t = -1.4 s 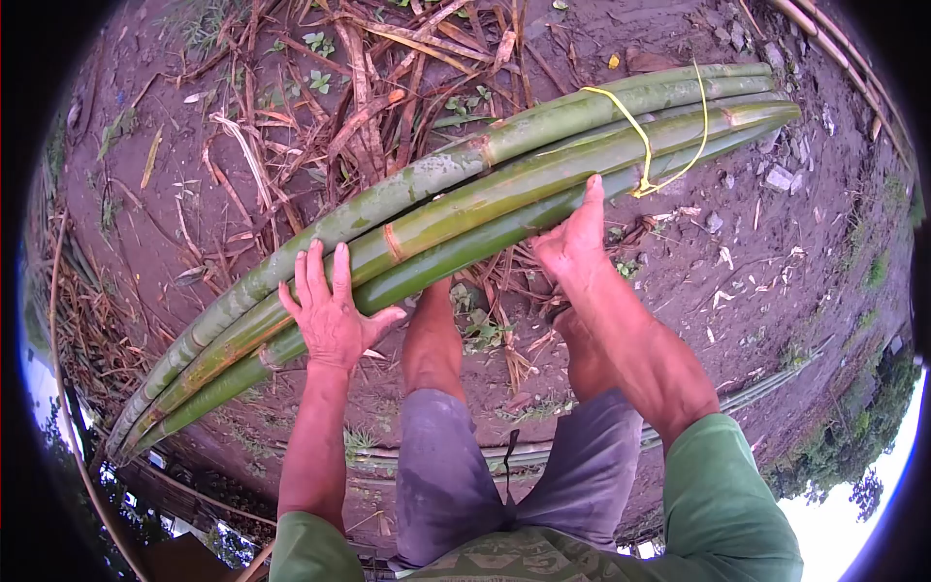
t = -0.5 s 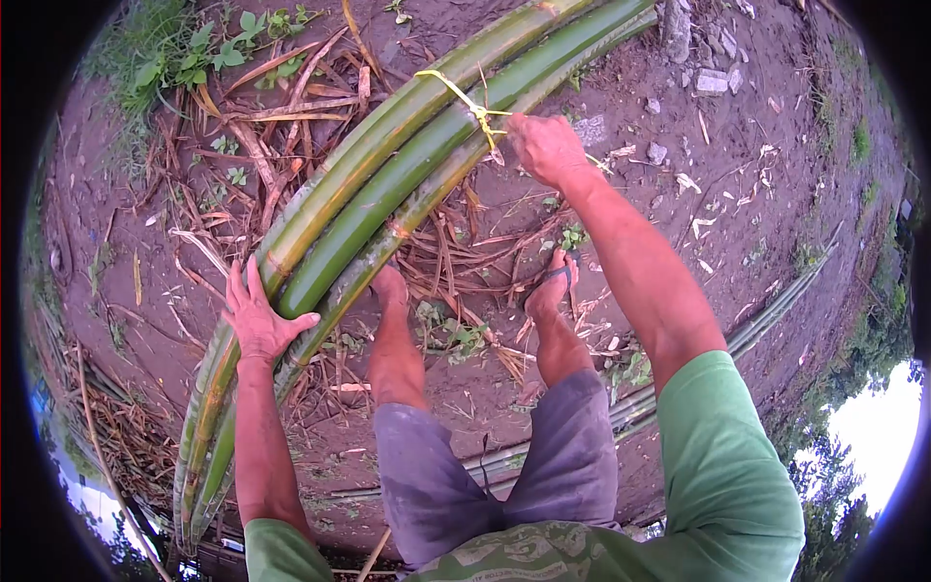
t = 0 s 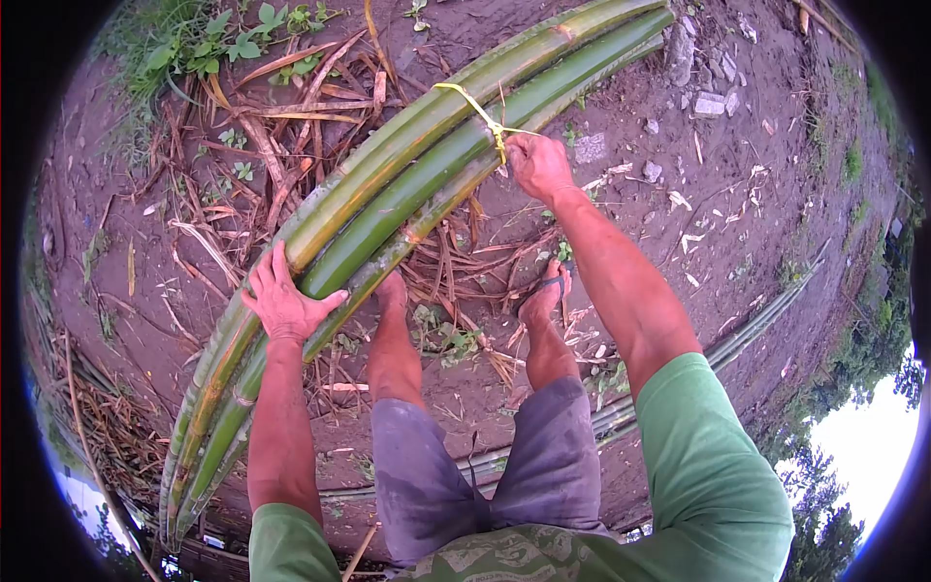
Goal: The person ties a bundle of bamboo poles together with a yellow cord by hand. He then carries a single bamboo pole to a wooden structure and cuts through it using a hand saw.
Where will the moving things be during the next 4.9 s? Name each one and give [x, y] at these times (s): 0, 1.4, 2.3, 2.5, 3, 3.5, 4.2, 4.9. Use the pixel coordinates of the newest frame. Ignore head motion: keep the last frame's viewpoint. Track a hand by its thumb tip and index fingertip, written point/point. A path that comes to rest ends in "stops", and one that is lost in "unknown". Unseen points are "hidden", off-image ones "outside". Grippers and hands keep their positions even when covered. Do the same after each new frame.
bundle of green bamboo poles: [364, 204] [375, 211] [342, 221] [345, 220] [359, 221] stops
right hand: [510, 148]/[508, 147] [504, 153]/[498, 162] [502, 182]/[502, 177] [515, 183]/[513, 192] [528, 156]/[526, 163] [566, 191]/[562, 179] [511, 144]/[517, 150] [503, 146]/[508, 151]

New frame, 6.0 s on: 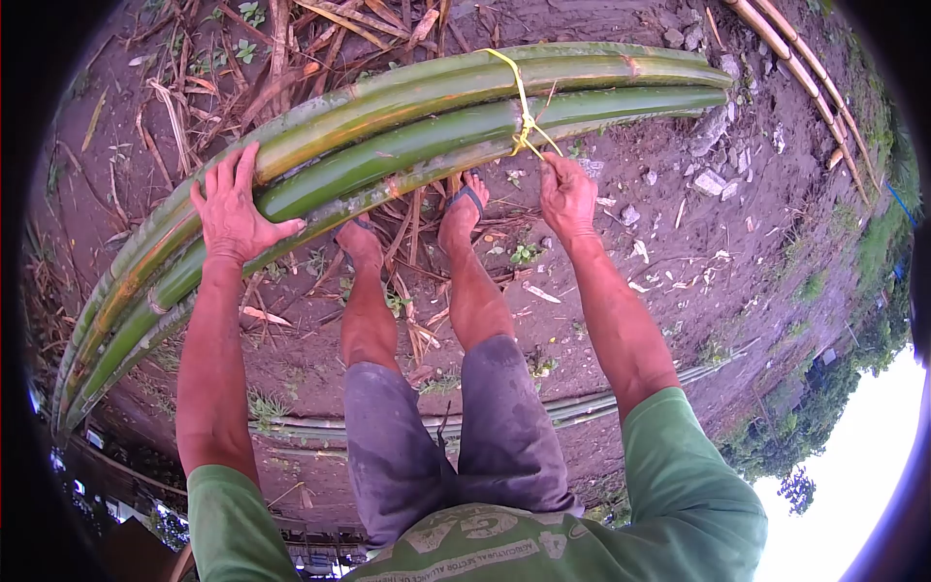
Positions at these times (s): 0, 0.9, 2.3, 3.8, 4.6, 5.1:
yellow cord: [525, 128] [527, 127] [527, 123] [524, 115] [518, 92] [523, 122]
right hand: [547, 164]/[544, 161] [517, 170]/[525, 164] [546, 224]/[528, 219] [538, 128]/[538, 124] [481, 129]/[495, 130] [540, 106]/[532, 112]

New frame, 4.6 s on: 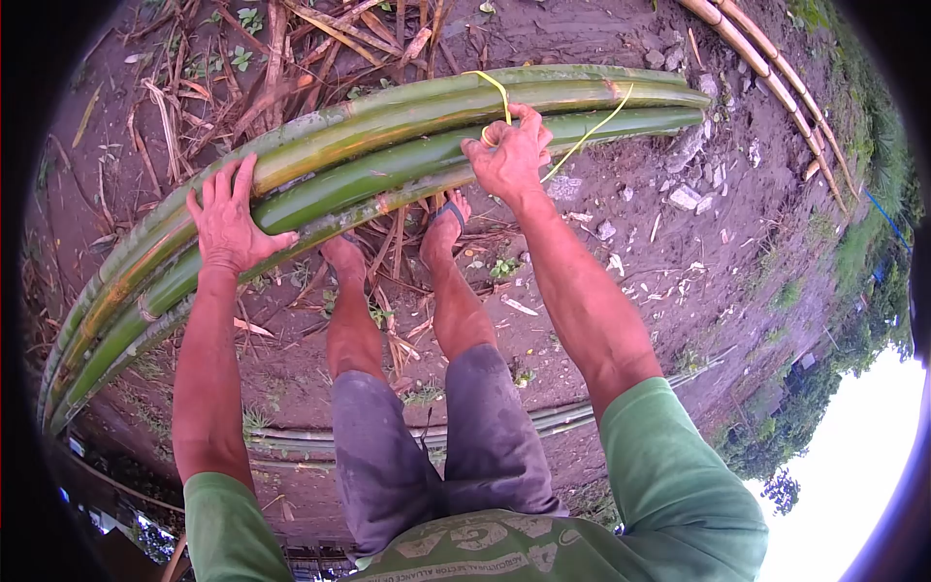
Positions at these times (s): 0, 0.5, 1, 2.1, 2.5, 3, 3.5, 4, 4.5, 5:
yellow cord: [506, 116] [511, 146] [508, 141] [512, 151] stops
right hand: [470, 151]/[483, 152] [528, 132]/[519, 136] [506, 128]/[523, 108] [572, 188]/[565, 189] [537, 148]/[538, 143] [533, 161]/[533, 157] [532, 155]/[528, 151] [513, 166]/[506, 175] [502, 168]/[492, 169] [505, 162]/[502, 166]

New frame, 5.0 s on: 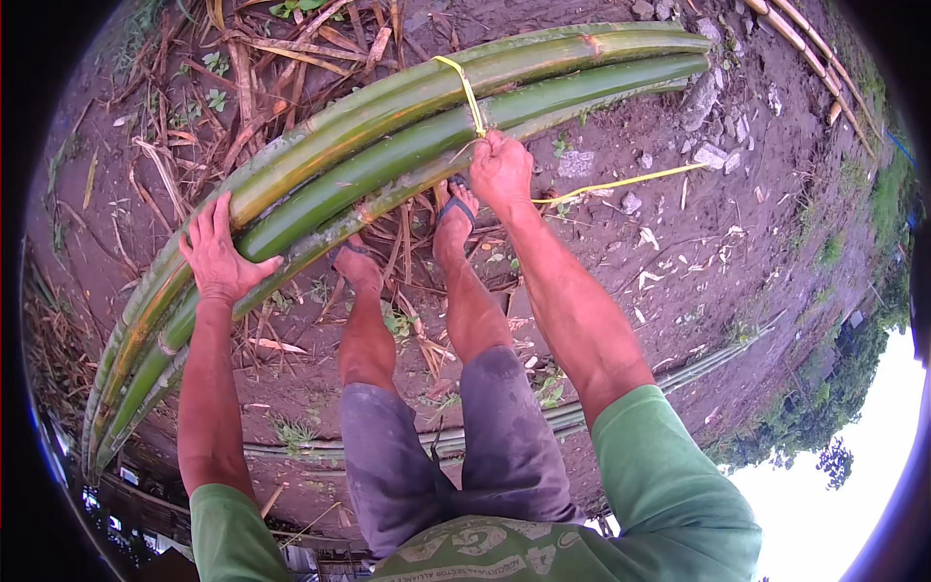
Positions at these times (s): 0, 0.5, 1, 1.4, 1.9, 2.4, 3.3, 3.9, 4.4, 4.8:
left hand: [268, 261]/[227, 190] [483, 141]/[483, 151] [469, 144]/[459, 150] [471, 151]/[468, 156] [466, 159]/[467, 163] [469, 156]/[470, 157] [470, 152]/[478, 151] [473, 168]/[465, 153] [510, 170]/[511, 158] [487, 64]/[489, 84]
right hand: [480, 145]/[481, 151] [481, 194]/[478, 189] [489, 154]/[481, 139] [493, 153]/[478, 143] [500, 152]/[483, 145] [504, 157]/[489, 139] [495, 158]/[486, 149] [490, 141]/[499, 148] [539, 134]/[521, 145] [475, 179]/[485, 148]

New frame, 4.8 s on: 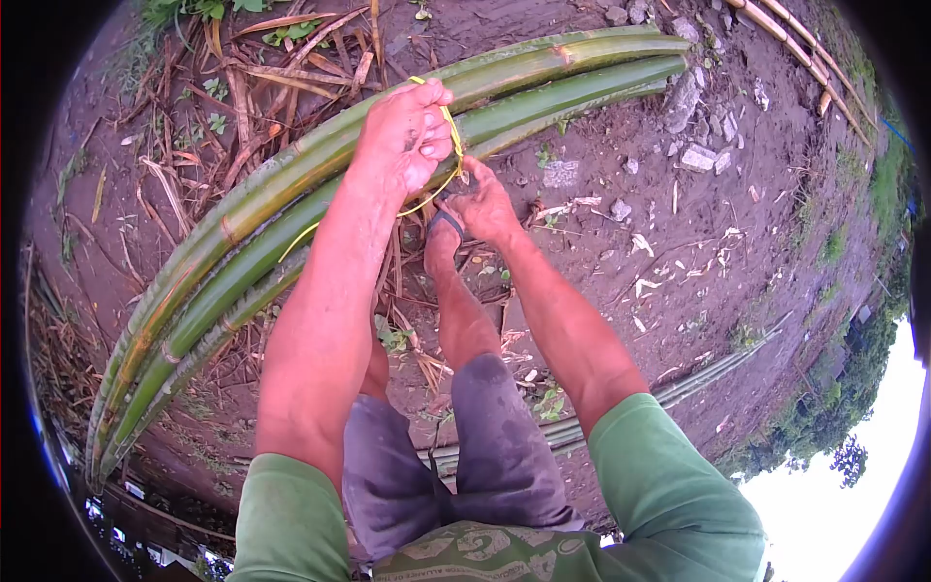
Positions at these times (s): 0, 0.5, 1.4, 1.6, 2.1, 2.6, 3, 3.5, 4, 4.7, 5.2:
yellow cord: [457, 153] [458, 156] [449, 166] [456, 154] [453, 154] [488, 195] [427, 274] outside outside [375, 578] outside
left hand: [439, 79]/[443, 97] [443, 130]/[460, 112] [468, 126]/[484, 118] [432, 136]/[449, 104] [363, 236]/[353, 204] [474, 198]/[459, 168] [435, 412]/[423, 423] outside outside [355, 579]/[360, 571] [272, 581]/[275, 573]
right hand: [451, 190]/[461, 161] [438, 186]/[451, 175] [426, 198]/[440, 188] [435, 203]/[453, 164] [450, 177]/[451, 180] [494, 358]/[512, 345] [579, 360]/[587, 340] [634, 317]/[633, 304] [359, 496]/[358, 484] [213, 471]/[213, 457] [166, 495]/[164, 491]

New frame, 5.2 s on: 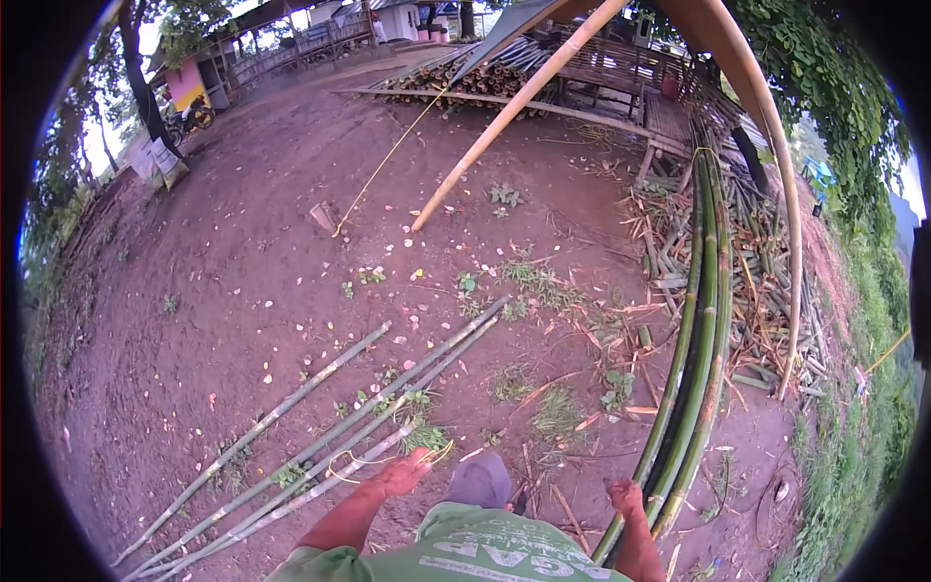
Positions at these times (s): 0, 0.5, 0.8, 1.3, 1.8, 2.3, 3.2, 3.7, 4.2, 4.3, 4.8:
bundle of green bamboo poles: [701, 342] [701, 342] [701, 342] [701, 342] [701, 342] [701, 342] [701, 342] [707, 157] stops
yellow cord: [371, 463] [570, 306] [614, 255] [617, 212] [610, 178] [622, 145] hidden hidden hidden hidden hidden
left hand: [431, 465]/[424, 456] [563, 323]/[564, 303] [610, 259]/[615, 248] [593, 210]/[592, 214] [572, 164]/[570, 167] [609, 138]/[613, 141] [656, 136]/[656, 137] [695, 159]/[694, 162] [694, 154]/[692, 156] stops
right hand: [608, 491]/[608, 490] [583, 304]/[580, 302] [625, 251]/[623, 261] [656, 214]/[657, 213] [650, 194]/[653, 196] [648, 231]/[650, 237] [697, 154]/[713, 151] stops

